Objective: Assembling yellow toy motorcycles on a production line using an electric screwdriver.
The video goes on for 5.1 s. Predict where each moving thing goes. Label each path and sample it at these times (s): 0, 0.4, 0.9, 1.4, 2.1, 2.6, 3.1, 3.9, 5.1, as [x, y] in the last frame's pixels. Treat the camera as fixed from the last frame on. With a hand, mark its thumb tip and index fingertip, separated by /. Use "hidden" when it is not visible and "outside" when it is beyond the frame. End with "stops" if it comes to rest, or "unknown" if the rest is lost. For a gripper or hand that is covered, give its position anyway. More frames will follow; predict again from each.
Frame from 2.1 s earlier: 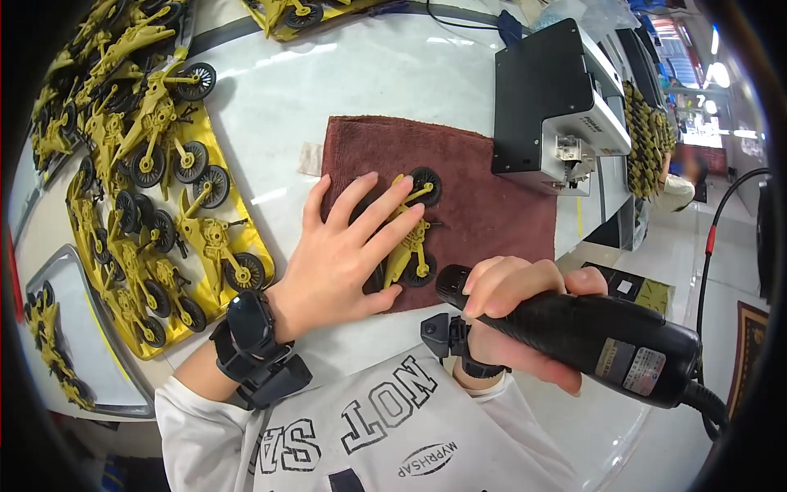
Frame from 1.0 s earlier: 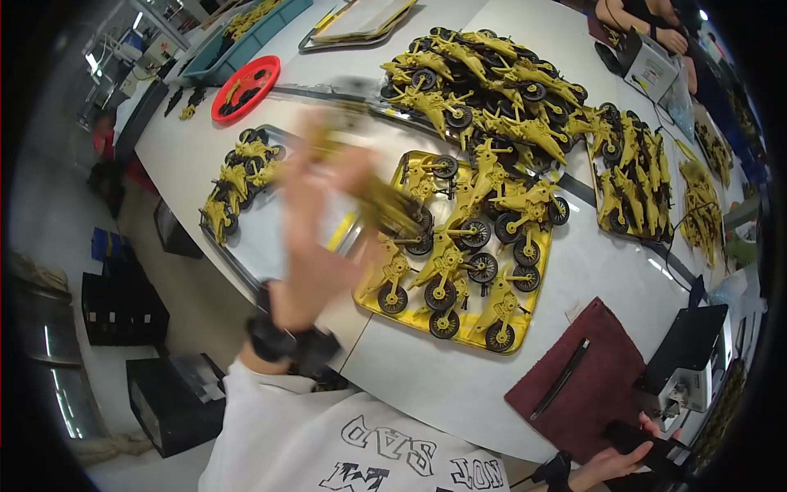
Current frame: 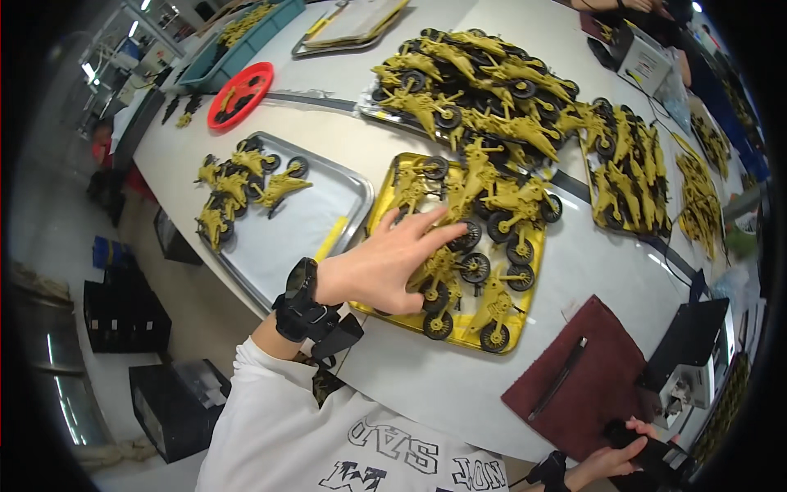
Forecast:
black electric screwdriver: [652, 455] [646, 455] [647, 462] [646, 453] [654, 431] [658, 429] [665, 435] [657, 438] [653, 453]
yellow toy motorcycle: [280, 188] [280, 188] [280, 188] [280, 188] [280, 188] [280, 188] [280, 188] [248, 153] hidden
yellow toy motorcycle: [443, 262] [431, 258] [585, 382] [574, 376] stops
yellow toy motorcycle: hidden hidden hidden hidden [208, 169] [176, 173] hidden hidden hidden
left hand: [414, 290]/[462, 224] [403, 286]/[446, 216] [545, 403]/[612, 364] [499, 398]/[579, 317] [213, 174]/[191, 172] [182, 185]/[169, 173] [248, 201]/[226, 160] [238, 147]/[251, 132] [536, 393]/[599, 364]
right hand: [647, 435]/[656, 423] [643, 440]/[659, 426] [650, 442]/[673, 440] [647, 433]/[638, 428] [669, 413]/[656, 416] [672, 398]/[662, 401] [671, 417]/[663, 416] [661, 420]/[682, 419] [652, 443]/[676, 424]

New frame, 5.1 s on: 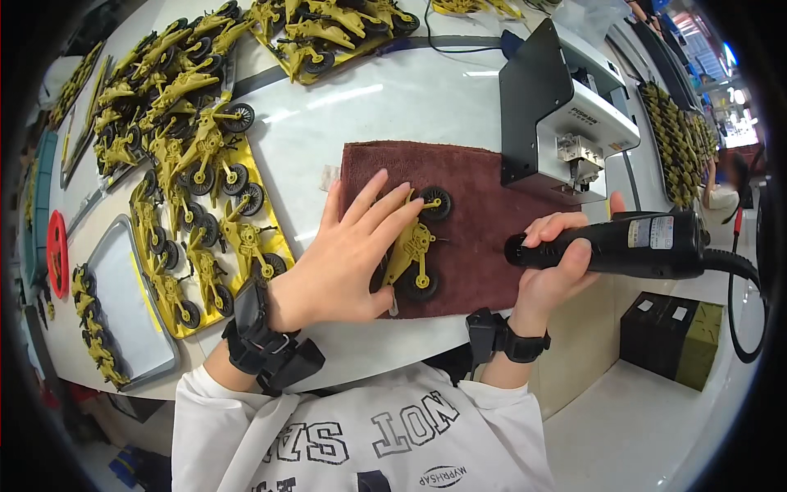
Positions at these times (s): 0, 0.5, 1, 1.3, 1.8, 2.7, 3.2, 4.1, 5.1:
black electric screwdriver: [609, 247] [606, 250] [707, 188] [673, 186] [571, 339] [698, 266] [657, 300] [688, 163] [560, 254]
left hand: [380, 285]/[421, 203] [396, 296]/[411, 212] [398, 302]/[387, 207] [391, 300]/[393, 216] [398, 301]/[410, 226] [398, 307]/[420, 247] [397, 306]/[420, 245] [398, 305]/[420, 244] [399, 306]/[419, 250]
right hand: [588, 241]/[614, 191] [582, 239]/[621, 194] [728, 171]/[718, 141] [681, 168]/[669, 137] [560, 396]/[623, 265] [734, 286]/[729, 202] [689, 368]/[716, 211] [700, 131]/[696, 115] [615, 362]/[562, 138]

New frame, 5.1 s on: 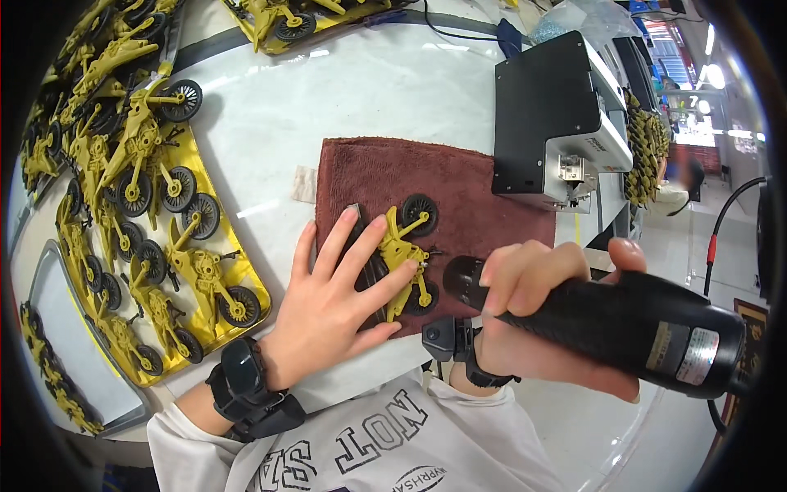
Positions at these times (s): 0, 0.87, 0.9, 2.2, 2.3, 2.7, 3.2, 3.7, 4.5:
black electric screwdriver: [596, 320] [691, 240] [690, 225] [616, 210] [640, 301] [679, 226] [612, 316] [584, 278] [613, 372]
right hand: [626, 401]/[618, 209] [728, 296]/[714, 191] [727, 277]/[707, 180] [640, 308]/[580, 138] [669, 373]/[673, 190] [710, 269]/[686, 184] [636, 417]/[655, 183] [555, 404]/[519, 190] [632, 430]/[658, 297]

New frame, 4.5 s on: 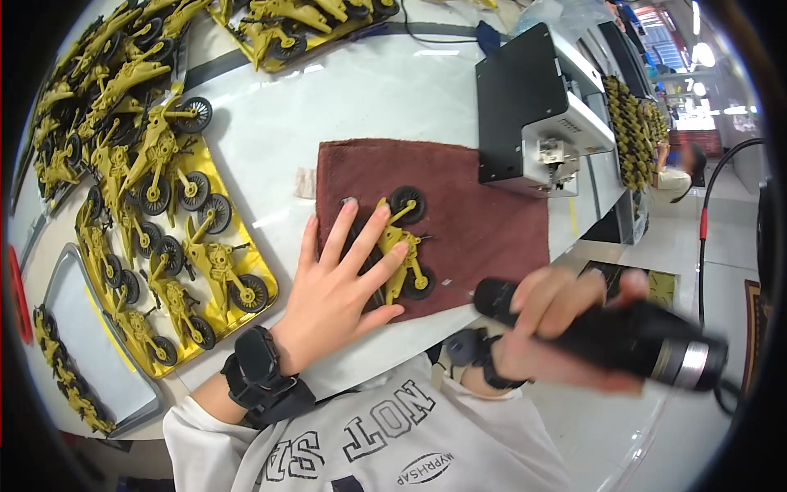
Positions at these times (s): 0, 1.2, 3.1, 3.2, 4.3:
black electric screwdriver: [603, 335] [550, 337] [556, 348] [557, 349] [453, 481]
yellow toy motorcycle: [397, 247] [406, 250] [72, 344] stops
gray metal tray: [91, 347] [91, 347] [91, 347] [91, 347] [71, 321]
left hand: [393, 310]/[399, 251] [387, 323]/[409, 251] [149, 333]/[84, 281] [161, 324]/[105, 256] [105, 371]/[72, 390]
right hand: [632, 396]/[638, 256] [572, 433]/[593, 286] [587, 393]/[594, 344] [588, 394]/[595, 344] [620, 465]/[597, 469]

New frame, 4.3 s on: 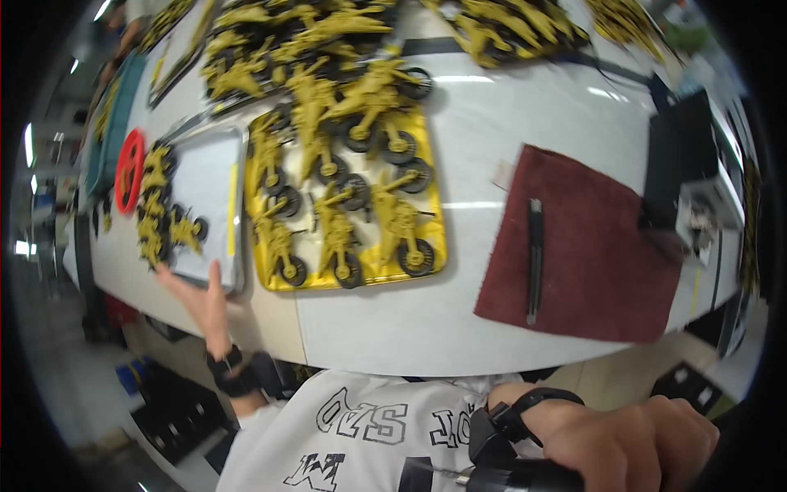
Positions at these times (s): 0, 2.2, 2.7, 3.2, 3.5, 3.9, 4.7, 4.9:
black electric screwdriver: [535, 477] outside hidden [687, 377] [679, 355] [680, 351] [722, 354] [687, 351]
yellow toy motorcycle: [273, 240] [560, 263] stops
gray metal tray: [197, 209] [213, 200] stops
left hand: [210, 265]/[160, 263] [533, 315]/[573, 235] [528, 309]/[561, 240] [535, 312]/[566, 241] [532, 313]/[566, 246] unknown

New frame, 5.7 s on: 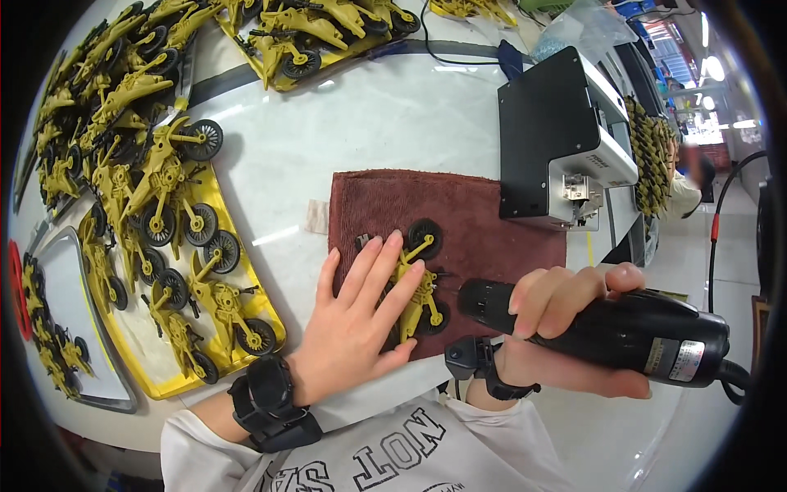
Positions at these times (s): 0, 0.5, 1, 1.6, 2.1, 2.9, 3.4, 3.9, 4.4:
black electric screwdriver: [596, 327] [589, 319] [605, 352] [644, 351] [685, 210] [551, 417] [570, 420] [686, 206] [616, 338]
right hand: [637, 415]/[632, 256] [631, 412]/[622, 247] [607, 442]/[617, 307] [674, 414]/[686, 285] [729, 207]/[692, 170] outside/[580, 364] [535, 484]/[534, 353] [722, 203]/[689, 168] [632, 465]/[668, 284]

